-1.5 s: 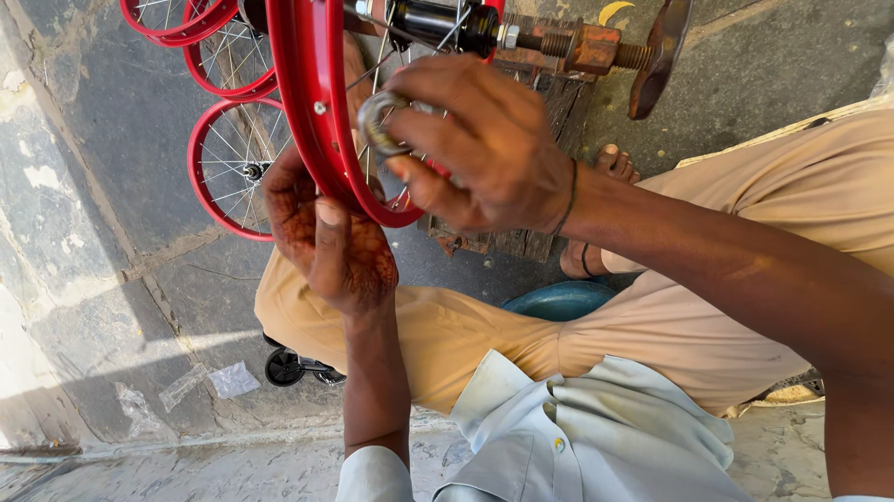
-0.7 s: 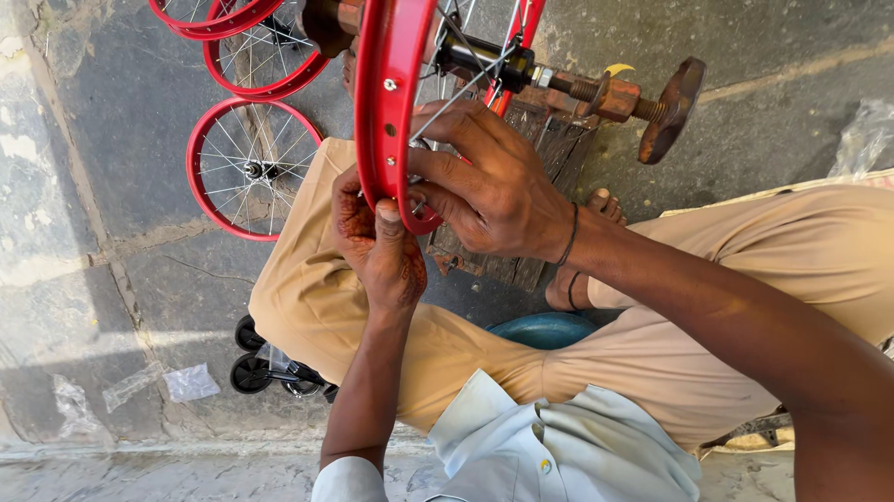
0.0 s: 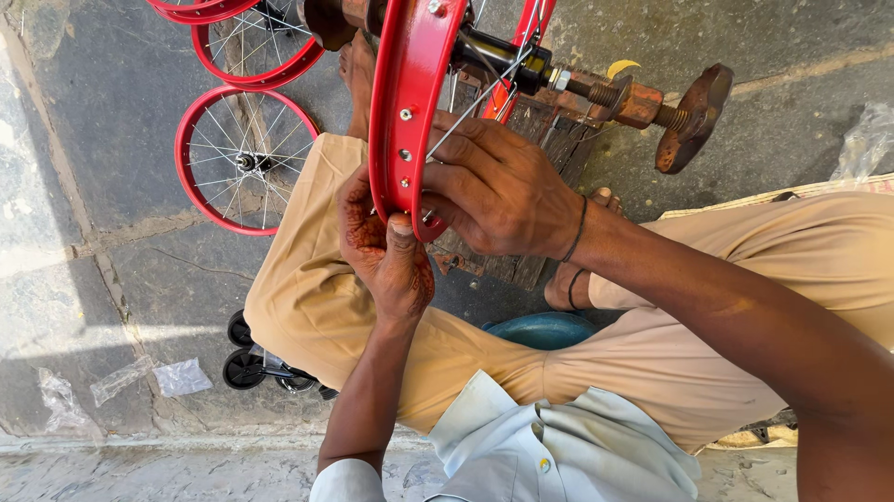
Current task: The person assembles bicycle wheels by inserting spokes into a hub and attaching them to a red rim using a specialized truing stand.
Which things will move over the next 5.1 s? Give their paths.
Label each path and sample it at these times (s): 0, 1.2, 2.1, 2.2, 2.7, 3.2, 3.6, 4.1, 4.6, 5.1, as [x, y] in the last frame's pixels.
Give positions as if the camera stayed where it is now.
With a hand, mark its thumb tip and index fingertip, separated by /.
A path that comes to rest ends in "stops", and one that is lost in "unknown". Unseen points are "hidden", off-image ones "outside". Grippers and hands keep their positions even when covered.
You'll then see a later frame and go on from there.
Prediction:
red spoked bicycle wheel: [416, 81] [411, 58] [403, 73] [397, 77] [400, 106] [383, 110] [394, 115] [354, 60] [330, 50] [343, 55]
round metal spoke wrench: hidden hidden hidden hidden [429, 202] [419, 187] [411, 174] [399, 157] [385, 166] [406, 151]
left hand: [398, 226]/[375, 169] [388, 225]/[379, 185] [389, 224]/[387, 191] [388, 224]/[385, 192] [382, 205]/[384, 176] [357, 179]/[371, 150] [375, 157]/[387, 154] [348, 174]/[343, 145] [338, 190]/[339, 164] [341, 197]/[320, 157]
right hand: [422, 203]/[417, 168] [429, 209]/[405, 176] [417, 205]/[398, 168] [420, 206]/[398, 170] [430, 212]/[409, 159] [602, 64]/[615, 82] [533, 166]/[545, 140] [411, 185]/[409, 158] [410, 196]/[399, 148] [423, 202]/[420, 154]

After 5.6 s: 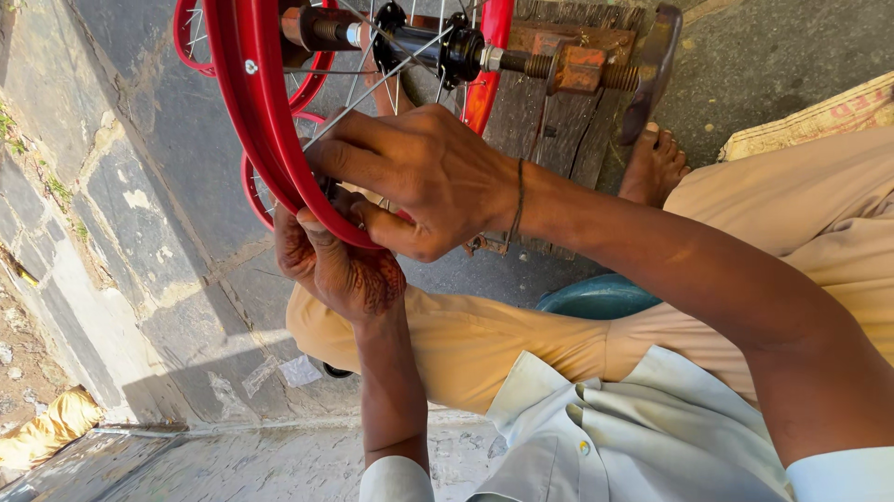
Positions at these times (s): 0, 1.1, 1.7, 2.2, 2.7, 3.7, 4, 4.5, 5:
red spoked bicycle wheel: [271, 91] [409, 83] [428, 79] [401, 108] [398, 114] [397, 124] [391, 125] [377, 135] [344, 122]
round metal spoke wrench: [323, 181] hidden hidden hidden [409, 192] [402, 207] [439, 196] [400, 177] [389, 191]
left hand: [305, 216]/[307, 185] [395, 210]/[409, 180] [404, 206]/[418, 174] [386, 215]/[405, 179] [388, 212]/[407, 177] [387, 216]/[404, 182] [385, 229]/[391, 203] [395, 224]/[396, 198] [396, 223]/[385, 192]
right hand: [352, 207]/[305, 162] [409, 210]/[382, 195] [422, 189]/[376, 176] [422, 201]/[385, 174] [434, 202]/[379, 178] [411, 199]/[385, 184] [452, 212]/[434, 194] [431, 205]/[389, 195] [433, 203]/[401, 192]

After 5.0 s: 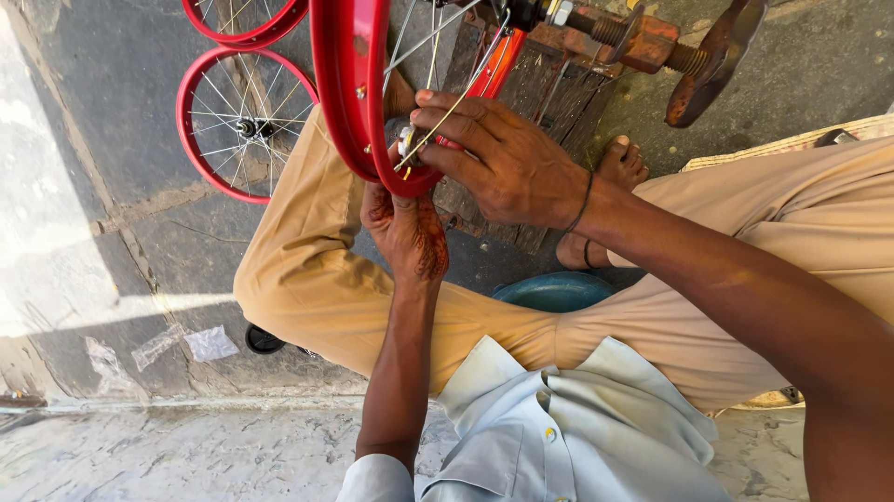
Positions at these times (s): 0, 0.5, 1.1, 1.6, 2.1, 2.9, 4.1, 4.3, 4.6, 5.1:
red spoked bicycle wheel: [366, 63] [366, 61] [385, 56] [371, 52] [356, 46] [364, 47] outside outside outside outside
round metal spoke wrench: [409, 142] [411, 152] [427, 150] [429, 151] [416, 147] [414, 153] hidden hidden [429, 162] [429, 164]
left hand: [403, 179]/[392, 147] [408, 187]/[398, 153] [411, 188]/[390, 147] [411, 188]/[393, 147] [406, 188]/[386, 137] [407, 185]/[402, 151] [406, 186]/[415, 162] [399, 185]/[411, 169] [392, 185]/[400, 145] [391, 186]/[387, 142]
right hand: [449, 164]/[424, 145] [444, 169]/[414, 146] [454, 163]/[441, 140] [439, 164]/[442, 142] [443, 166]/[433, 141] [438, 169]/[408, 118] [445, 179]/[409, 141] [435, 179]/[412, 139] [444, 153]/[420, 120] [438, 156]/[427, 125]

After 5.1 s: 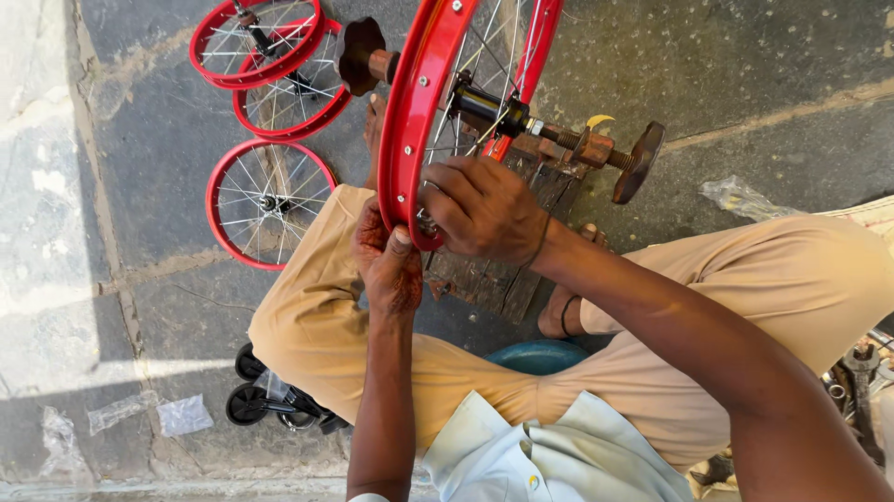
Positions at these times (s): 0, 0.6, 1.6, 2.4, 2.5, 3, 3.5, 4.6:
red spoked bicycle wheel: [426, 95] [429, 98] [427, 96] [417, 101] [407, 112] [387, 116] [386, 116] [371, 114]
round metal spoke wrench: [427, 219] [429, 209] [431, 218] [434, 209] [421, 194] [416, 211] [412, 208] hidden
left hand: [396, 235]/[395, 203] [405, 230]/[406, 205] [402, 228]/[399, 205] [404, 237]/[404, 212] [400, 240]/[400, 211] [400, 258]/[384, 225] [403, 251]/[387, 213] [392, 251]/[374, 225]
right hand: [435, 215]/[428, 189] [450, 226]/[443, 206] [440, 212]/[429, 185] [442, 230]/[435, 203] [437, 226]/[422, 201] [437, 231]/[423, 211] [429, 226]/[422, 203] [432, 228]/[412, 191]

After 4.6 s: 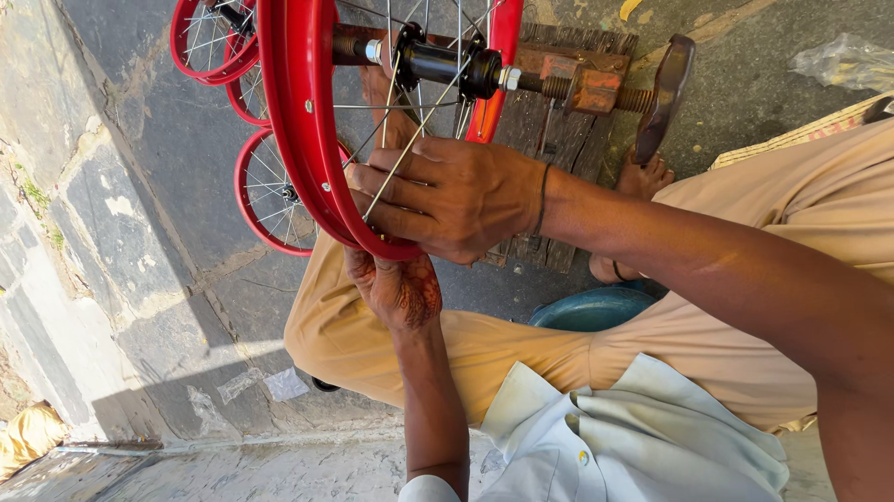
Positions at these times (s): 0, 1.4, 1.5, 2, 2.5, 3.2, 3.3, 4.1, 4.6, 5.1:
red spoked bicycle wheel: [319, 98] [319, 106] [321, 105] [321, 104] [357, 107] [407, 89] [403, 91] [402, 99] [405, 95] [396, 103]
round metal spoke wrench: hidden [374, 216] [381, 217] [372, 213] [415, 190] [409, 221] [419, 206] [408, 214] [426, 206] [411, 168]
left hand: [384, 246]/[362, 218] [379, 253]/[350, 211] [381, 249]/[353, 210] [381, 249]/[353, 211] [394, 240]/[397, 214] [394, 232]/[413, 199] [394, 231]/[413, 199] [390, 233]/[414, 202] [391, 232]/[413, 200] [386, 233]/[404, 201]
right hand: [409, 226]/[369, 195] [415, 224]/[389, 206] [405, 222]/[394, 208] [404, 233]/[374, 204] [427, 206]/[415, 176] [416, 226]/[410, 210] [430, 210]/[406, 188] [436, 230]/[401, 207] [438, 206]/[407, 181] [426, 194]/[418, 179]

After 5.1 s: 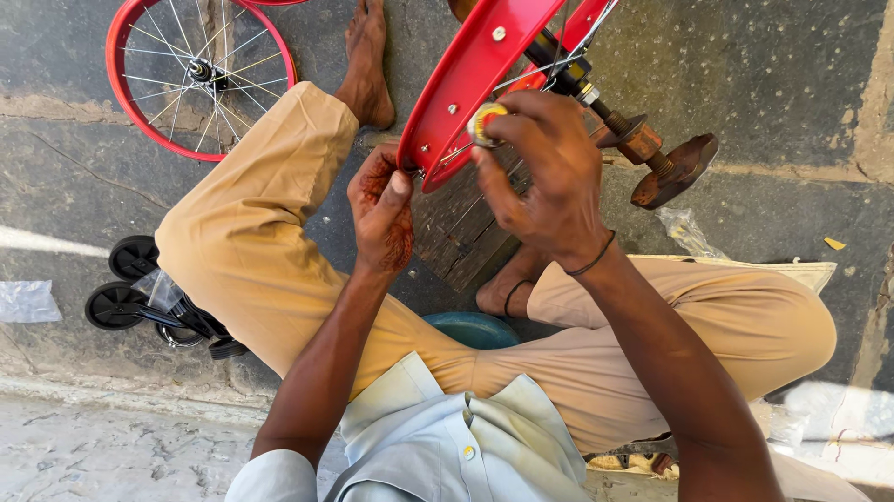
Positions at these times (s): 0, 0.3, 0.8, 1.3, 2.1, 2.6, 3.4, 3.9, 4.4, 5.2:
red spoked bicycle wheel: [482, 63] [473, 67] [425, 59] [408, 43] [409, 43] [412, 34] [403, 25] [403, 27] [411, 33] [408, 25]
round metal spoke wrench: [487, 124] [459, 172] [432, 162] [433, 155] [439, 159] [439, 161] [433, 158] [431, 158] [441, 162] [435, 152]
left hand: [404, 172]/[418, 154] [416, 181]/[416, 167] [404, 189]/[391, 148] [398, 194]/[391, 162] [399, 194]/[388, 150] [410, 200]/[403, 153] [398, 189]/[390, 149] stops
right hand: [481, 155]/[492, 136] [456, 197]/[461, 168] [452, 186]/[437, 141] [447, 187]/[442, 142] [446, 168]/[454, 123] [450, 181]/[457, 155] [449, 175]/[448, 134] [447, 179]/[446, 133] [461, 185]/[459, 136] [445, 175]/[449, 143]

